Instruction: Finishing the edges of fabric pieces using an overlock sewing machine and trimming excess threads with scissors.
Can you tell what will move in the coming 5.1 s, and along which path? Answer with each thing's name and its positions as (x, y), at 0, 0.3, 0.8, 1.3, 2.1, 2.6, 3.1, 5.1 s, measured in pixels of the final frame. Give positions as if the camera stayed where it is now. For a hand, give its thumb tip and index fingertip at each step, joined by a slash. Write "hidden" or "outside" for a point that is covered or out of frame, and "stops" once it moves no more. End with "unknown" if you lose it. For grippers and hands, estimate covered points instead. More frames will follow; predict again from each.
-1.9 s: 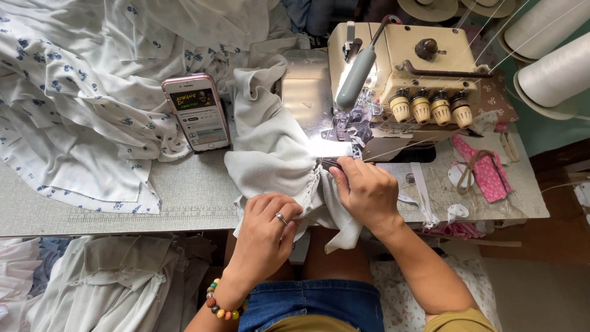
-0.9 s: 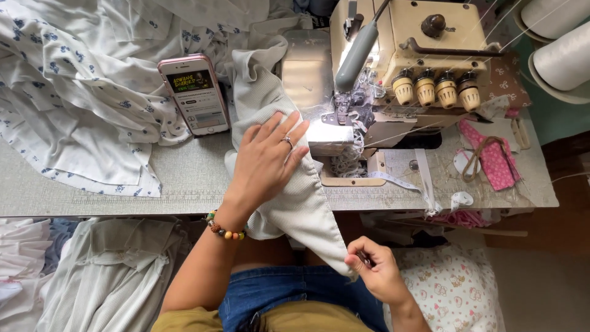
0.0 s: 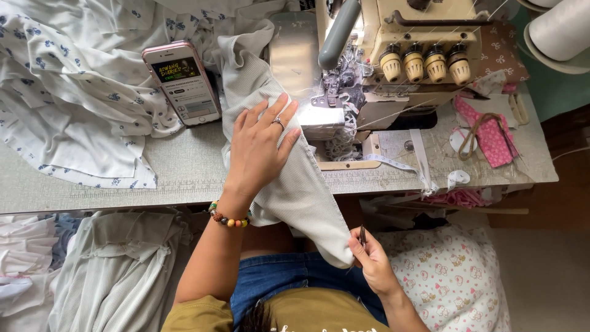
light grey ribbed garment: (290, 171) (291, 177) (291, 176) (295, 176) (276, 145) (275, 137) (282, 130) (301, 171)
pink-handled thread snips: (362, 239) (367, 247) (370, 254) (375, 249) (398, 239) (399, 232) (420, 236) hidden
left hand: (297, 130)/(294, 103) (300, 127)/(294, 102) (296, 122)/(295, 100) (303, 131)/(304, 107) (366, 209)/(363, 207) (355, 187)/(353, 188) (330, 159)/(329, 162) (238, 150)/(228, 141)
right hand: (351, 240)/(353, 249) (351, 248)/(348, 253) (353, 255)/(355, 264) (361, 255)/(359, 252) (381, 236)/(379, 239) (387, 224)/(381, 229) (405, 227)/(403, 231) (547, 322)/(544, 331)

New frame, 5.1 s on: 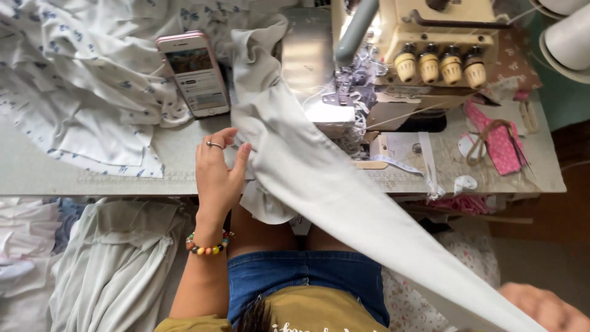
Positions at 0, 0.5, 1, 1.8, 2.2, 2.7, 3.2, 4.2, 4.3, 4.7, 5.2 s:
light grey ribbed garment: (309, 171) (322, 173) (200, 255) outside hidden hidden hidden hidden hidden hidden hidden
metal tweezers with tan cord loop: (510, 140) (510, 140) (510, 140) (510, 140) (510, 140) (510, 140) (508, 141) (508, 52) (506, 54) hidden hidden
left hand: (248, 146)/(239, 136) (270, 204)/(258, 184) (139, 234)/(137, 211) (123, 275)/(107, 257) (214, 187)/(211, 180) (310, 92)/(315, 92) (300, 68)/(297, 68) (317, 92)/(318, 88) stops

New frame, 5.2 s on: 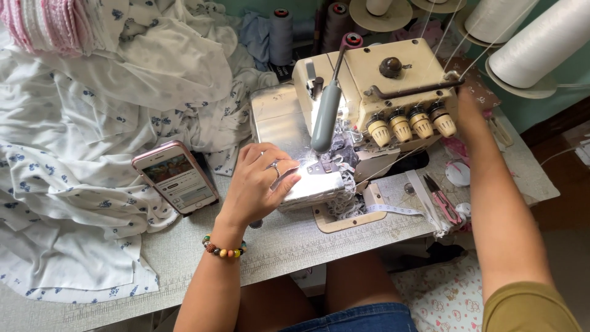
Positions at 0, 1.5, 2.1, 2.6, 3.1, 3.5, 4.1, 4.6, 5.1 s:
metal tweezers with tan cord loop: hidden (357, 167) (355, 169) (369, 160) (371, 162) (363, 163) (360, 211) (465, 96) hidden
left hand: (298, 175)/(297, 168) (307, 196)/(308, 174) (307, 196)/(308, 173) (307, 195)/(308, 173) (305, 193)/(307, 171) (299, 182)/(299, 163) (321, 191)/(328, 181) (306, 179)/(309, 170) (303, 174)/(305, 168)
right hand: (443, 89)/(437, 103) (351, 165)/(359, 164) (351, 164)/(357, 164) (363, 154)/(367, 153) (364, 155)/(367, 152) (365, 163)/(367, 160) (366, 210)/(367, 205) (453, 110)/(452, 96) (444, 93)/(432, 97)

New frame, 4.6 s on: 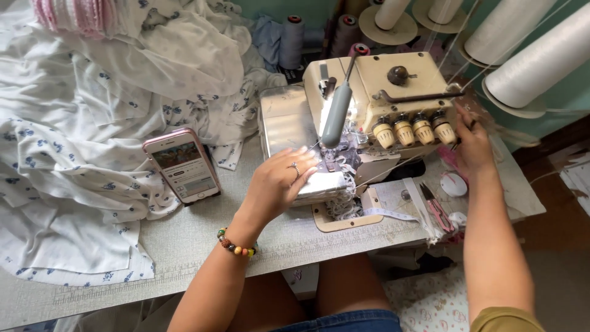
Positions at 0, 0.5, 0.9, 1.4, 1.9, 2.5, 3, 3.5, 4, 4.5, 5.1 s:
pink-handled thread snips: (436, 207) (436, 207) (436, 207) (436, 207) (436, 207) (436, 207) (433, 206) (377, 201) (340, 205) (340, 209) (327, 180)
metal tweezers with tan cord loop: (464, 109) hidden hidden hidden hidden (452, 225) (422, 228) (379, 225) (349, 224) (375, 240) (351, 210)
left hand: (313, 173)/(316, 165) (309, 169)/(311, 164) (310, 168)/(310, 161) (308, 168)/(309, 161) (309, 170)/(308, 168) (323, 194)/(315, 199) (330, 209)/(321, 215) (298, 174)/(297, 184) (315, 191)/(315, 178) (316, 186)/(312, 186) (300, 169)/(298, 159)
right hand: (452, 122)/(451, 109) (444, 106)/(432, 110) (435, 113)/(424, 108) (420, 106)/(410, 114) (466, 95)/(464, 108) (448, 200)/(450, 198) (425, 208)/(437, 203) (375, 202)/(384, 193) (340, 207)/(339, 197) (347, 213)/(350, 205) (335, 187)/(333, 180)

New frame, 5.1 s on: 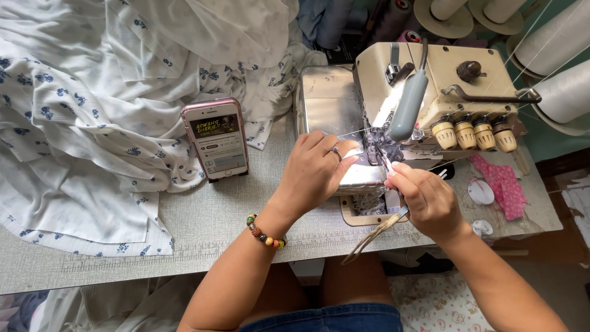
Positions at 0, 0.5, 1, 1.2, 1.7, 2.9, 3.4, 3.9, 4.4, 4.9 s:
pink-handled thread snips: (392, 173) (386, 165) (385, 168) (389, 175) (506, 191) (414, 197) (437, 214) (442, 230) (451, 228) (448, 224)
metal tweezers with tan cord loop: (406, 207) (404, 204) (402, 205) (410, 219) (503, 221) (429, 217) (457, 236) (460, 257) (465, 263) (466, 257)
left hand: (354, 157)/(352, 146) (355, 156)/(352, 146) (355, 156)/(352, 145) (354, 156)/(351, 146) (364, 168)/(351, 163) (440, 297)/(416, 284) outside/(440, 313) (422, 194)/(421, 198) (419, 194)/(413, 201) (421, 194)/(415, 201)
right hand: (389, 181)/(390, 173) (387, 175)/(387, 168) (384, 179)/(383, 171) (392, 191)/(392, 181) (496, 193)/(518, 196) (405, 200)/(389, 194) (416, 218)/(422, 227) (422, 234)/(425, 228) (431, 225)/(438, 221) (431, 220)/(434, 223)

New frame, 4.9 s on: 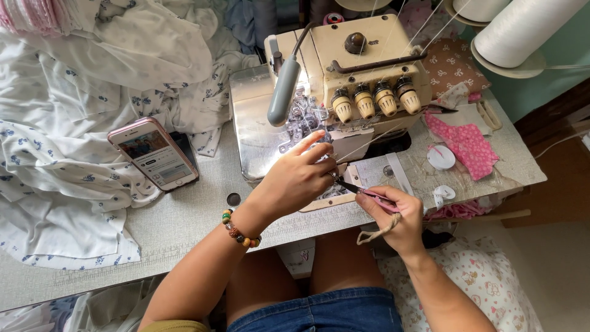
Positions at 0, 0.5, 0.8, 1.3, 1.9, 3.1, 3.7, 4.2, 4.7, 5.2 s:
pink-handled thread snips: (371, 196) (453, 150) (442, 153) stops
metal tweezers with tan cord loop: (389, 224) (440, 172) (419, 188) (302, 179) (297, 174) (333, 192) (325, 166) (350, 173) (351, 183) (351, 221)
left hand: (330, 171)/(325, 178) (299, 179)/(308, 178) (271, 193)/(270, 190) (241, 180)/(237, 177) (240, 179)/(237, 177) (271, 193)/(269, 190) (266, 142)/(267, 145) (264, 143)/(261, 147) (250, 148)/(254, 135) (289, 187)/(290, 182)
right hand: (351, 194)/(357, 196) (451, 156)/(471, 141) (434, 196)/(427, 184) (286, 162)/(288, 159) (281, 150)/(286, 155) (324, 190)/(328, 186) (307, 152)/(316, 159) (334, 162)/(344, 168) (339, 180)/(350, 178) (335, 216)/(354, 216)

